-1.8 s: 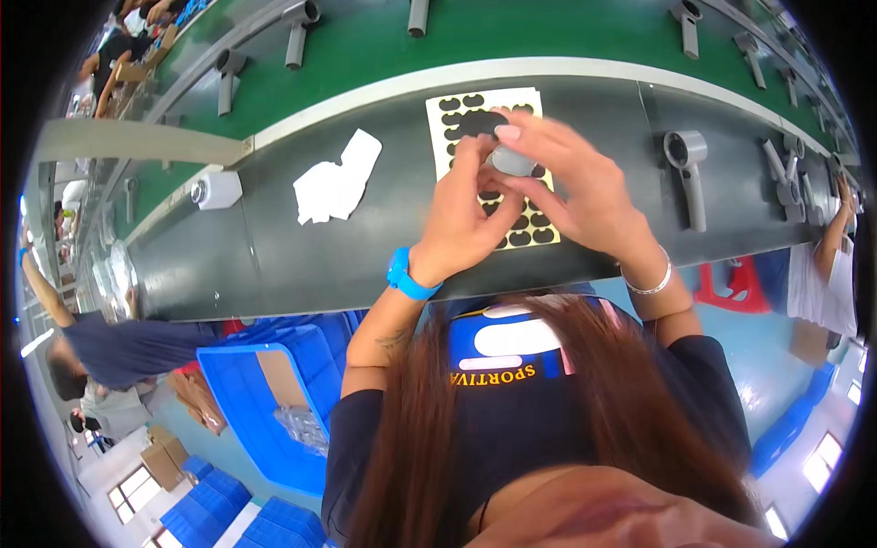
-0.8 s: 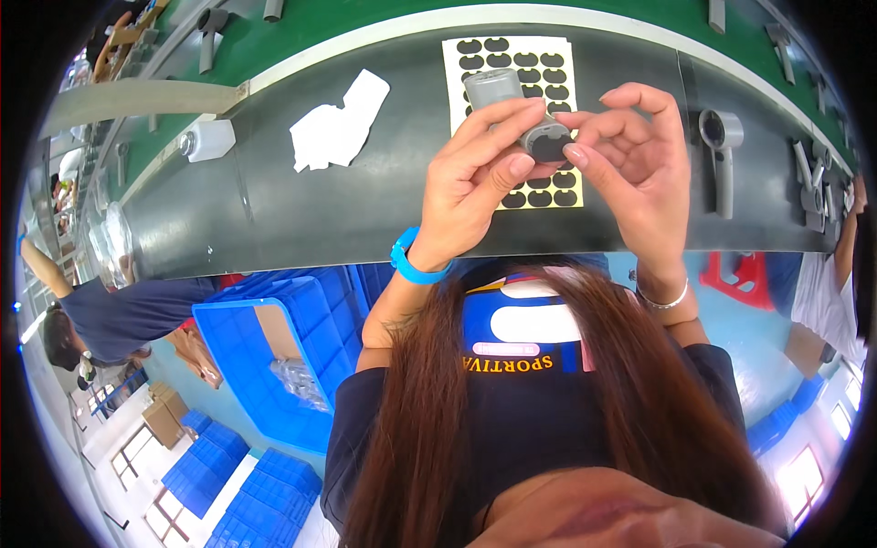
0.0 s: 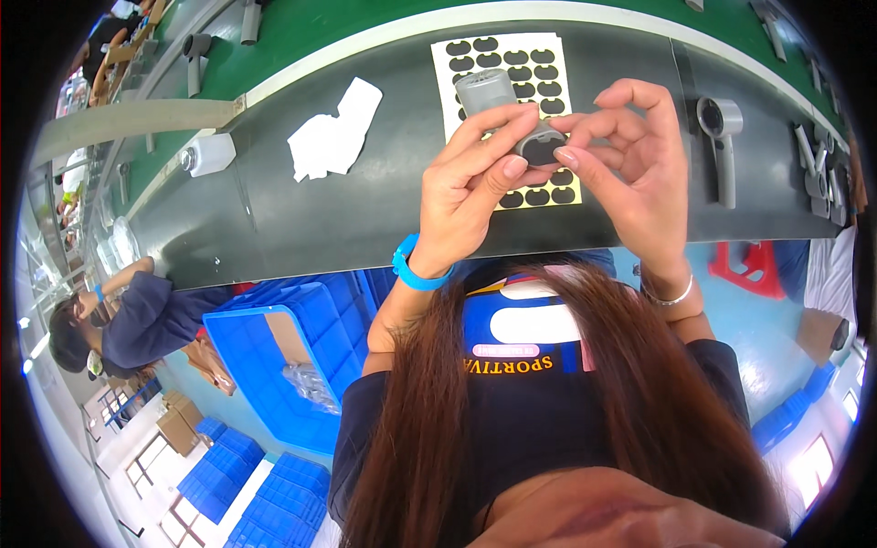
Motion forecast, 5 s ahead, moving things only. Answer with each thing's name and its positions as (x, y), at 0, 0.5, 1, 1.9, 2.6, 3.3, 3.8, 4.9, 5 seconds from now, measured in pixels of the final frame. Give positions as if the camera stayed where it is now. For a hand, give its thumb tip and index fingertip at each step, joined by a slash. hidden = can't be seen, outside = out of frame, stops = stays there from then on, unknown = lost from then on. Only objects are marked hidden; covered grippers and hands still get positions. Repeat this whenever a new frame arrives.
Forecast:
gray handheld fan housing: (507, 111) (507, 111) (506, 111) (506, 114) (431, 37) outside outside stops
gray handheld fan housing: (695, 4) (695, 4) (695, 4) (695, 4) (695, 4) (695, 4) outside (482, 103) (483, 104)
right hand: (566, 153)/(597, 96) (570, 151)/(597, 95) (565, 153)/(595, 97) (569, 155)/(597, 101) (541, 80)/(543, 66) (491, 56)/(490, 47) (475, 54)/(472, 40) (586, 119)/(651, 32) (588, 130)/(652, 41)

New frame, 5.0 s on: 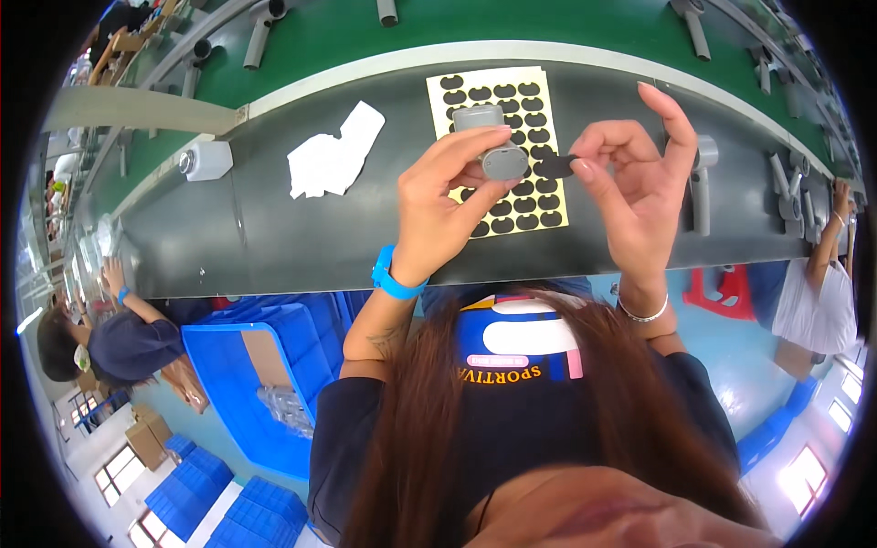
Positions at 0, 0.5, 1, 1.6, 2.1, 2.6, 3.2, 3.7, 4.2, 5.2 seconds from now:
gray handheld fan housing: (488, 136) (497, 142) (495, 122) (490, 136) (502, 135) (507, 128) (523, 117) (530, 114) (527, 109) (518, 112)
black oval sticker: (555, 166) (537, 190) (516, 168) (545, 174) (534, 180) (532, 180) (530, 179) (529, 180) (526, 183) (522, 184)
left hand: (504, 182)/(505, 133) (523, 212)/(524, 150) (507, 187)/(508, 153) (514, 191)/(511, 131) (509, 187)/(524, 145) (508, 186)/(523, 147) (513, 192)/(522, 148) (515, 193)/(525, 152) (512, 190)/(521, 155) (508, 189)/(518, 155)
right hand: (579, 163)/(639, 85) (553, 183)/(591, 96) (543, 180)/(547, 141) (566, 166)/(588, 110) (556, 182)/(589, 132) (553, 181)/(589, 137) (550, 183)/(585, 139) (549, 183)/(585, 139) (546, 183)/(580, 142) (545, 186)/(568, 138)

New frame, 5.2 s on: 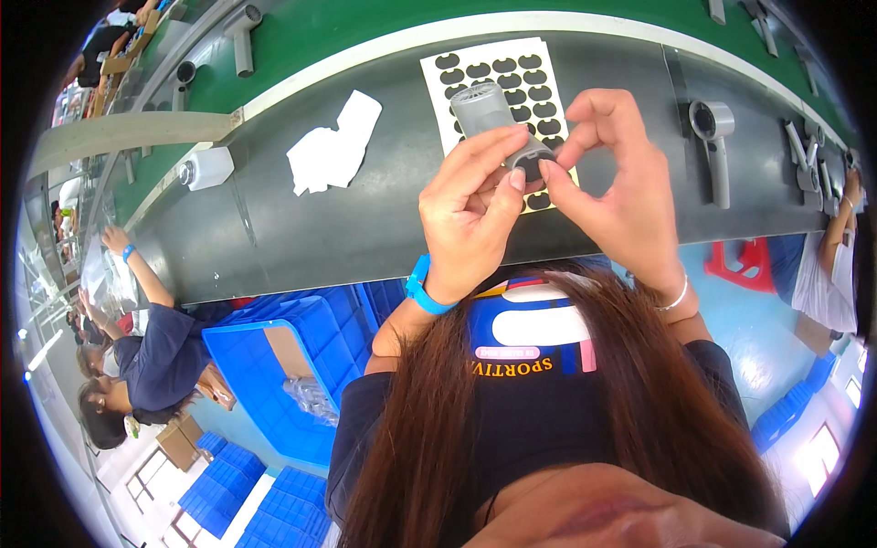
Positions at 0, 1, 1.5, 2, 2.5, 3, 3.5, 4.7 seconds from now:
gray handheld fan housing: (495, 119) outside outside stops
gray handheld fan housing: (717, 10) (717, 10) (717, 10) (717, 10) (717, 10) (717, 10) (717, 10) (507, 94)
black oval sticker: hidden hidden hidden hidden hidden hidden outside (572, 115)
left hand: (516, 172)/(524, 135) (455, 137)/(463, 130) (481, 124)/(465, 97) (499, 121)/(479, 94) (497, 122)/(475, 101) (488, 125)/(471, 99) (492, 124)/(471, 93) (526, 154)/(513, 79)
right hand: (555, 167)/(577, 114) outside (515, 69)/(509, 57) (470, 65)/(471, 53) (466, 58)/(470, 49) (458, 63)/(461, 56) outside (592, 128)/(599, 101)

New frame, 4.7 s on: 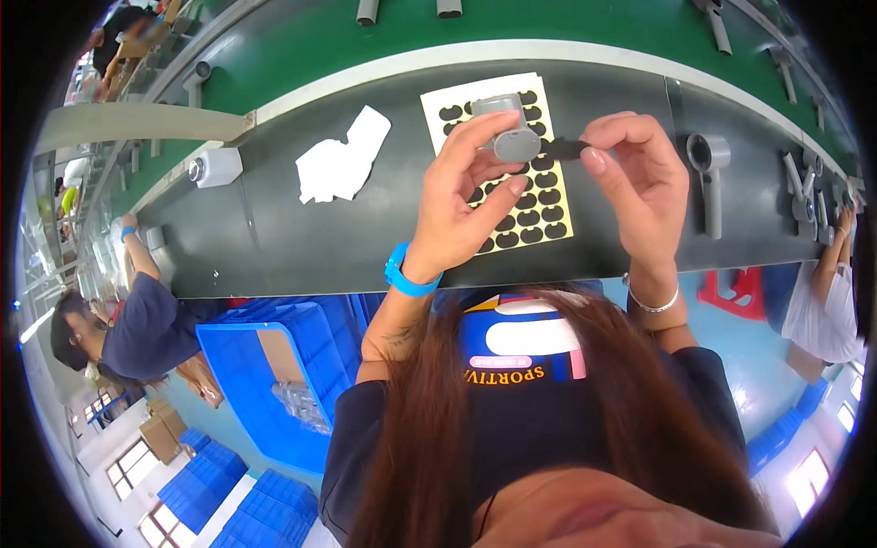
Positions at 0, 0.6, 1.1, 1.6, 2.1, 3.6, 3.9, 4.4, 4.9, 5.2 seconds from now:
gray handheld fan housing: (506, 126) (516, 135) (520, 130) (520, 128) (524, 129) (561, 117) (634, 135) (618, 147) (570, 142) (548, 134)
black oval sticker: (565, 149) (547, 174) (547, 172) (549, 171) (548, 174) (572, 172) (560, 187) (527, 191) (495, 195) (484, 184)
left hand: (520, 184)/(512, 112) (531, 193)/(541, 144) (532, 190)/(541, 141) (538, 195)/(542, 137) (531, 189)/(540, 140) (551, 184)/(563, 148) (541, 193)/(558, 161) (505, 181)/(511, 162) (518, 189)/(524, 178) (513, 180)/(518, 167)
right hand: (583, 162)/(591, 137) (567, 181)/(599, 127) (569, 178)/(605, 130) (570, 179)/(609, 132) (566, 181)/(607, 134) (583, 175)/(618, 128) (575, 193)/(608, 143) (544, 214)/(557, 138) (518, 183)/(504, 153) (510, 175)/(495, 146)

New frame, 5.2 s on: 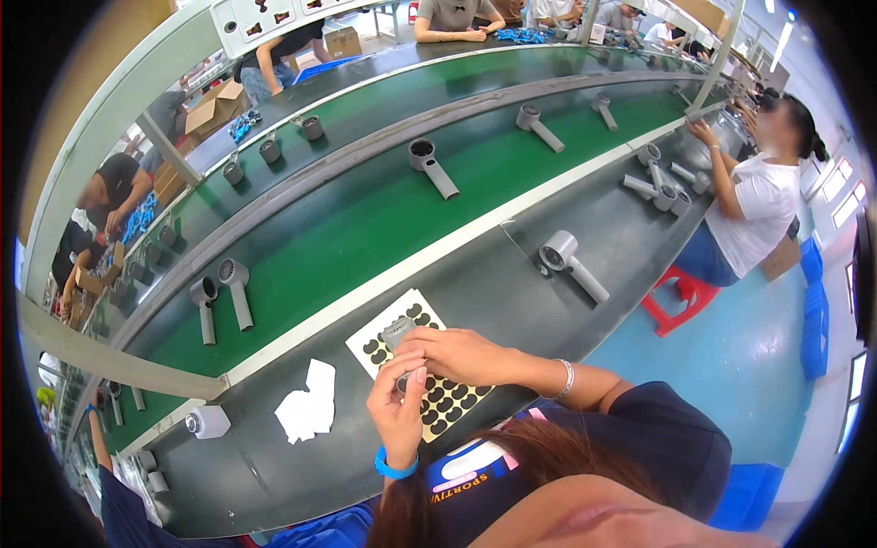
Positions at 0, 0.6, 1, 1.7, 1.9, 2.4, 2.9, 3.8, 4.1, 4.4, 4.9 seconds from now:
gray handheld fan housing: (403, 345) (377, 351) (372, 348) (364, 351) (365, 353) (365, 360) (347, 379) (375, 204) (334, 234) stops
black oval sticker: (404, 384) (388, 379) (386, 376) (385, 381) (385, 383) (384, 387) (393, 390) hidden hidden hidden hidden
left hand: (421, 372)/(419, 362) (407, 375)/(399, 358) (401, 373)/(392, 355) (389, 371)/(388, 364) (380, 371)/(389, 369) (398, 373)/(397, 367) (413, 381)/(408, 370) (370, 384)/(378, 371) (378, 373)/(378, 360) (412, 375)/(395, 355) (423, 383)/(400, 358)
right hand: (423, 368)/(403, 355) (409, 366)/(390, 351) (407, 366)/(388, 349) (400, 375)/(383, 353) (401, 378)/(385, 358) (405, 373)/(388, 358) (412, 374)/(390, 357) (432, 199)/(408, 179) (441, 245)/(430, 237) (419, 306)/(416, 299) (416, 310)/(416, 305)

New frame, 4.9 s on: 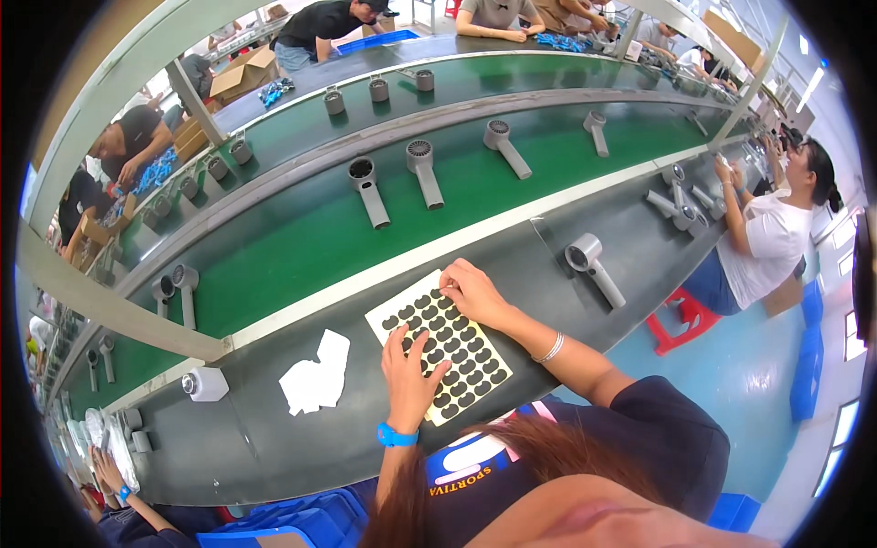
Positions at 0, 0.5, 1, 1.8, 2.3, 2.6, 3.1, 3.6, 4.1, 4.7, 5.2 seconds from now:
gray handheld fan housing: (506, 147) (506, 147) (484, 153) (509, 202) (485, 340) (496, 343) (510, 351) (469, 373) (456, 382) (436, 420) (438, 419)
black oval sticker: hidden hidden hidden (513, 105) (417, 252) (419, 261) (441, 274) (446, 280) (509, 336) (516, 336) (493, 352)
left hand: (446, 365)/(426, 338) (445, 367)/(425, 339) (432, 524)/(424, 532) outside outside outside outside (462, 360)/(432, 339) (464, 372)/(462, 338) (483, 382)/(473, 356) (477, 387)/(462, 358)
right hand: (446, 291)/(447, 287) (471, 254)/(473, 247) (499, 180)/(518, 150) (498, 180)/(536, 116) (441, 336)/(442, 275) (444, 341)/(445, 283) (454, 359)/(460, 301) (453, 364)/(474, 285) (522, 333)/(519, 328) (529, 335)/(526, 329) (509, 359)/(512, 321)

